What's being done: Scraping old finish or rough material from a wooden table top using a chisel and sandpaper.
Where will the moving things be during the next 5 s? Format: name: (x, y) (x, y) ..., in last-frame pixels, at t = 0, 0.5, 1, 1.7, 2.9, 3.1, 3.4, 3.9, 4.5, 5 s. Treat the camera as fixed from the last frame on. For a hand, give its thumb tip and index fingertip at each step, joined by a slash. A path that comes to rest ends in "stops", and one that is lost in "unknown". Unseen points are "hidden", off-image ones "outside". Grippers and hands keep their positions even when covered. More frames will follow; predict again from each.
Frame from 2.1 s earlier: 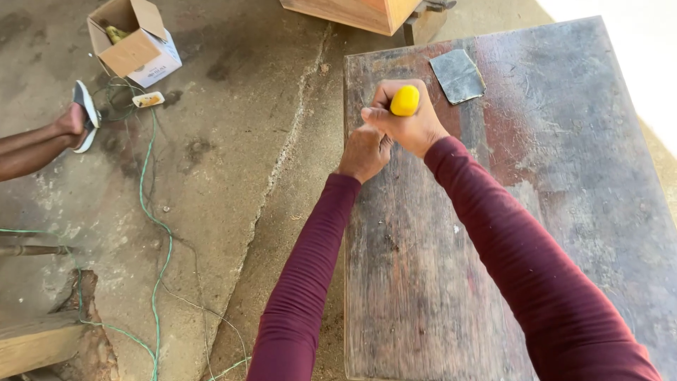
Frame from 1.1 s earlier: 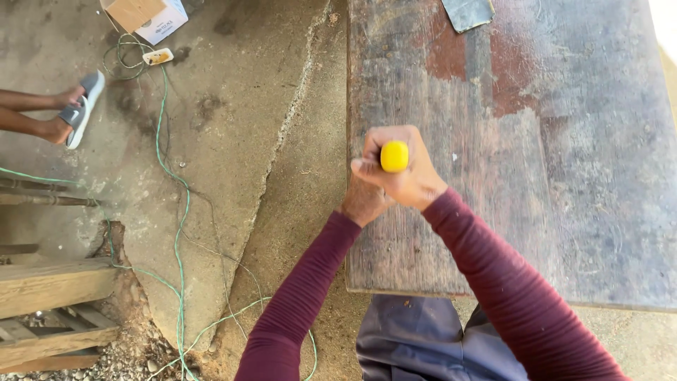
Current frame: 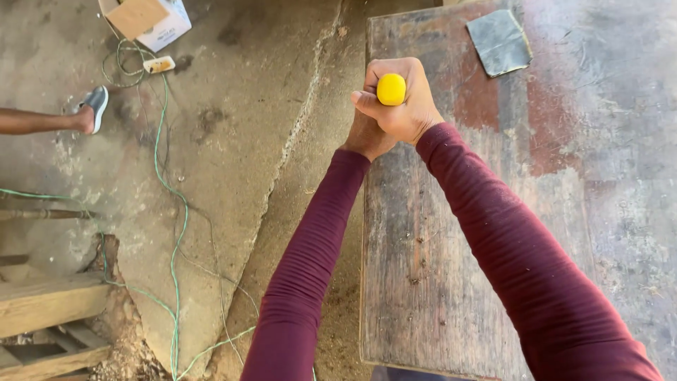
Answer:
yellow-handled chisel: (390, 91) (414, 202) outside (399, 92) (395, 242) (387, 152) (399, 127) (399, 222) outside outside
worn wooden table: (524, 180) (524, 180) (524, 180) (524, 180) (524, 180) (524, 180) (524, 180) (524, 180) (520, 178) (481, 174)
left hand: (402, 119)/(398, 106) (417, 197)/(411, 187) (427, 369)/(422, 348) (391, 127)/(393, 106) (403, 235)/(402, 220) (392, 169)/(395, 152) (408, 162)/(406, 142) (404, 239)/(410, 212) (348, 306)/(351, 282) (370, 306)/(364, 286)
right hand: (356, 97)/(380, 101) (370, 209)/(394, 212) outside (360, 103)/(382, 107) (358, 273)/(383, 275) (357, 180)/(381, 179) (365, 150)/(386, 151) (367, 247)/(386, 253) outside outside

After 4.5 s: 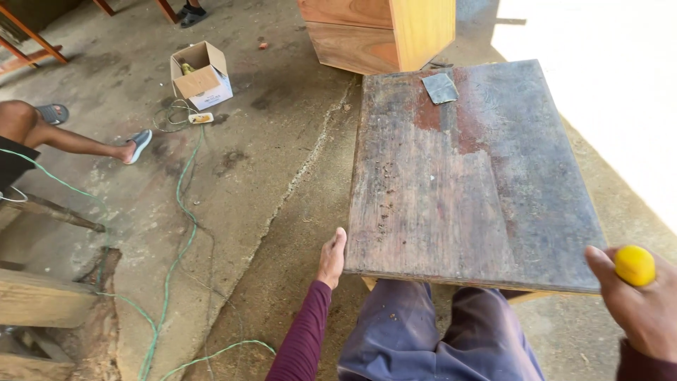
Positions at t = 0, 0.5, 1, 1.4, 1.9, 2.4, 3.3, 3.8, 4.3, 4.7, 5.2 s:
yellow-handled chisel: (634, 268) (613, 307) (635, 309) (648, 300) (408, 99) (377, 77) (383, 132) (392, 140) (388, 144) (358, 216) (362, 152)
worn wooden table: (463, 164) (445, 181) (456, 186) (464, 183) (457, 164) stops
left hand: (340, 231)/(343, 229) (353, 269)/(350, 256) (339, 267)/(347, 258) (328, 243)/(334, 238) (386, 146)/(387, 124) (373, 121)/(373, 115) (378, 149)/(375, 142) (376, 160)/(383, 157) (376, 159)/(377, 158) (369, 214)/(371, 207) (369, 170)/(367, 157)
right hand: (588, 256)/(597, 275) (585, 292)/(586, 304) (602, 296)/(606, 309) (594, 279)/(593, 292) (418, 82)/(397, 105) (376, 43)/(361, 72) (353, 109)/(364, 115) (358, 126)/(369, 130) (356, 128)/(371, 138) (344, 186)/(357, 199) (349, 134)/(365, 144)

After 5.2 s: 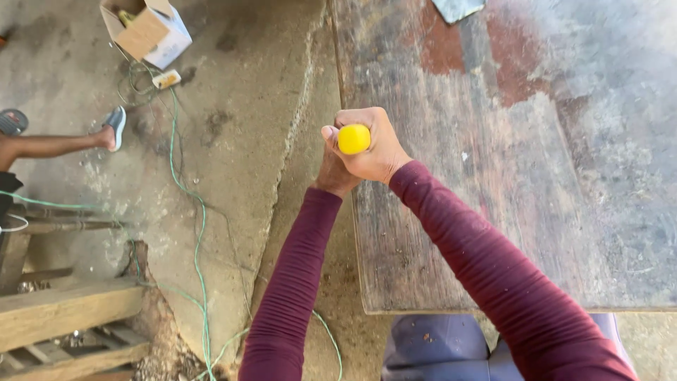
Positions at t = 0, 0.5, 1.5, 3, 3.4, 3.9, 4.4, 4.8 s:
yellow-handled chisel: (354, 140) (359, 255) (342, 147) (350, 214) (346, 137) (343, 175) (338, 272) (322, 172)
left hand: (372, 150)/(363, 133) (380, 249)/(378, 241) (372, 152)/(377, 152) (376, 219)/(383, 221) (373, 160)/(369, 142) (365, 157)/(361, 141) (368, 163)/(368, 143) (379, 173)/(388, 148)
right hand: (324, 133)/(353, 140) (334, 251)/(357, 259) (521, 259)/(547, 246) (425, 289)/(460, 233) (315, 171)/(313, 145) (316, 179)/(348, 176) (312, 266)/(341, 269) (297, 161)/(320, 162)

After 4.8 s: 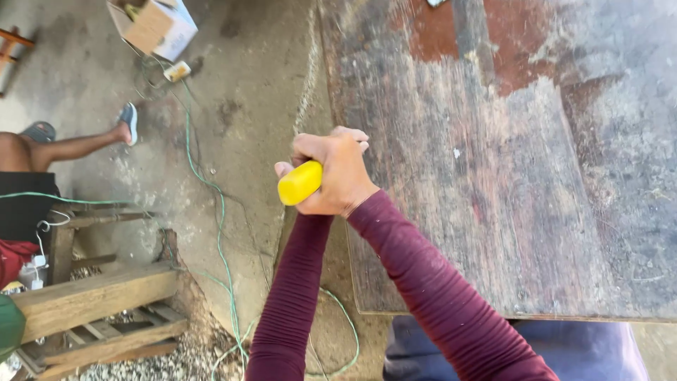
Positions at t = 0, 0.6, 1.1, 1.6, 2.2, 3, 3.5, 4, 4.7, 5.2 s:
yellow-handled chisel: (306, 179) (337, 335) (314, 244) (299, 268) (316, 258) (326, 234) (340, 345) (380, 94) (417, 150) (407, 142)
left hand: (364, 175)/(374, 146) (358, 224)/(375, 214) (315, 229)/(341, 224) (330, 251)/(377, 210) (316, 231)/(359, 199) (386, 230)/(386, 210) (399, 233)/(399, 208) (391, 137)/(394, 113) (412, 179)/(419, 169) (413, 143)/(413, 148)
right hand: (281, 168)/(305, 168) (317, 304)/(341, 306) (291, 224)/(317, 224) (286, 238)/(309, 242) (298, 242)/(323, 242) (304, 219)/(329, 220) (318, 310)/(341, 310) (337, 122)/(360, 122) (357, 180)/(381, 188) (362, 140)/(362, 132)

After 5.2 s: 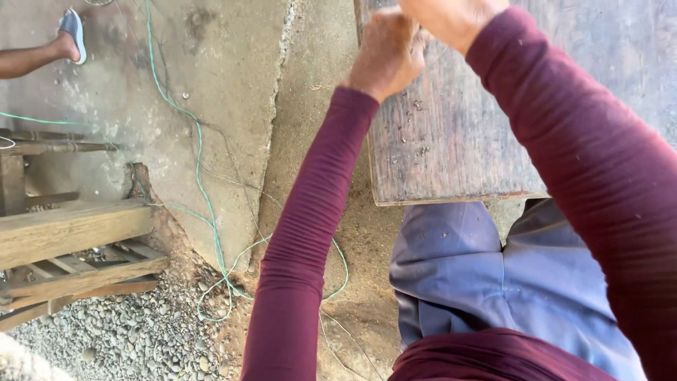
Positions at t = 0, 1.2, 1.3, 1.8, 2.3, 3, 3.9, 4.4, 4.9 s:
yellow-handled chisel: (419, 26) (433, 12) (434, 19) outside outside outside outside outside outside
left hand: (420, 40)/(420, 45) (421, 61)/(422, 56) (423, 80)/(424, 78) outside outside outside outside outside outside
right hand: (375, 8)/outside (376, 25)/(378, 21) (379, 37)/(389, 42) outside outside outside outside outside outside

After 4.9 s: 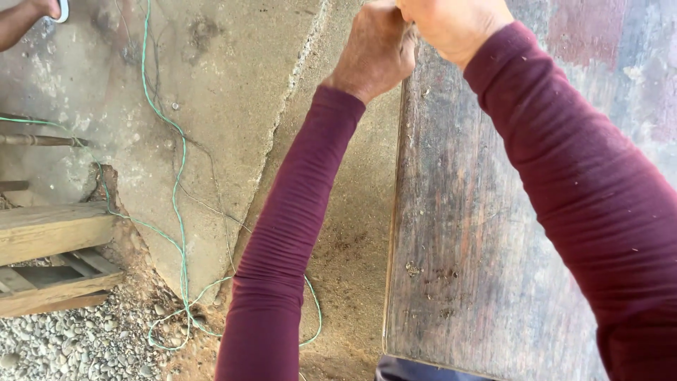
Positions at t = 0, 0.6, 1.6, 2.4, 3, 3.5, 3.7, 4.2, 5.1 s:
yellow-handled chisel: (408, 29) (386, 165) (388, 18) (333, 205) (371, 0) (355, 52) (364, 81) (380, 156) (385, 111)
left hand: (411, 22)/(417, 20) (408, 187)/(413, 169) (392, 82)/(400, 70) (367, 133)/(380, 107) (390, 52)/(394, 28) (400, 94)/(386, 58) (398, 119)/(389, 85) (417, 182)/(411, 152) (389, 154)/(399, 133)
right hand: outside/(405, 9) (350, 189)/(378, 196) (338, 37)/(364, 58) (305, 209)/(329, 212) (325, 20)/(343, 24) (318, 74)/(341, 84) (322, 107)/(347, 115) (335, 188)/(363, 199) (338, 146)/(358, 150)

